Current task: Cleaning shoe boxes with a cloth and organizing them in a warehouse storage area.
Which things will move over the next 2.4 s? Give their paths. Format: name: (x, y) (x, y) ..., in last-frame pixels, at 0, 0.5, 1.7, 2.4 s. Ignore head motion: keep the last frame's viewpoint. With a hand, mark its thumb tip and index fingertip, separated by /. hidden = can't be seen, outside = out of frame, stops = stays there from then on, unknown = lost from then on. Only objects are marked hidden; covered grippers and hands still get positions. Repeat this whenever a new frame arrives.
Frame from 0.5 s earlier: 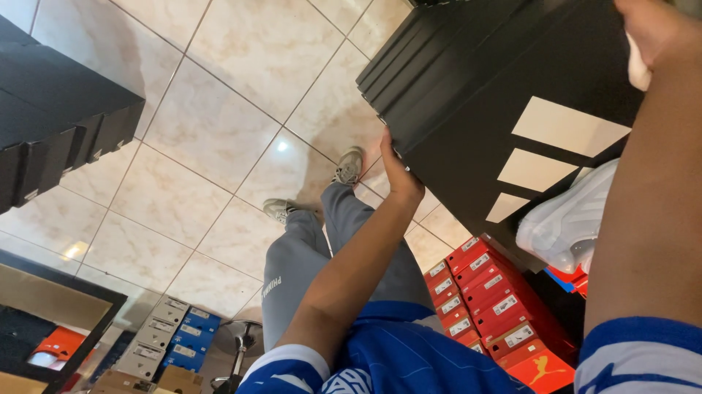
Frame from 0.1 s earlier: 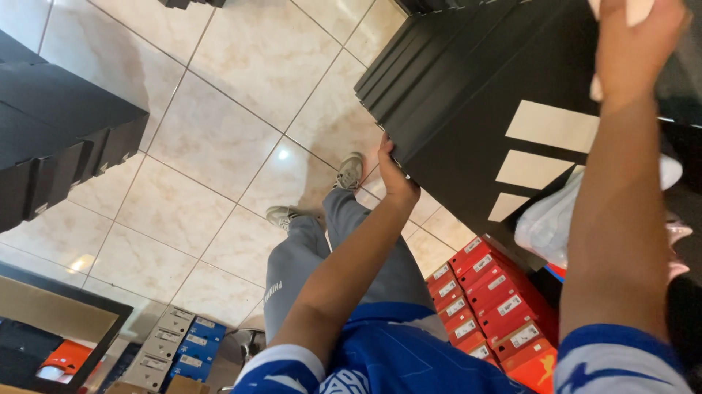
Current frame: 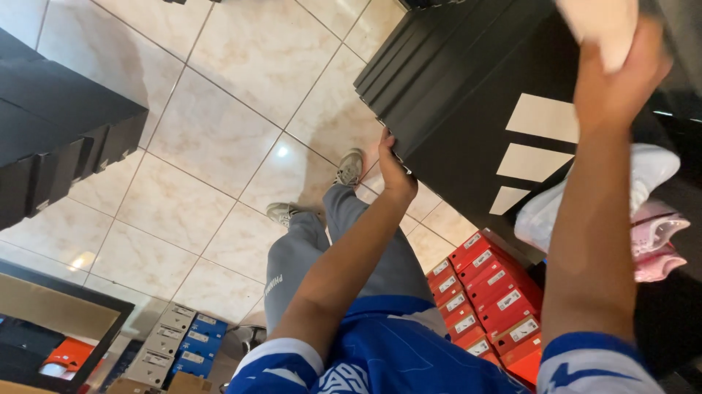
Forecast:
pale peach cleaning cloth: (601, 24) (551, 75) outside (326, 250)
pair of purple shoes: hidden outside outside (223, 323)
left hand: (389, 143)/(390, 124) (329, 208)/(339, 194) outside (172, 325)/(159, 303)
right hand: (590, 43)/(617, 16) (528, 119)/(573, 85) outside (249, 260)/(343, 248)

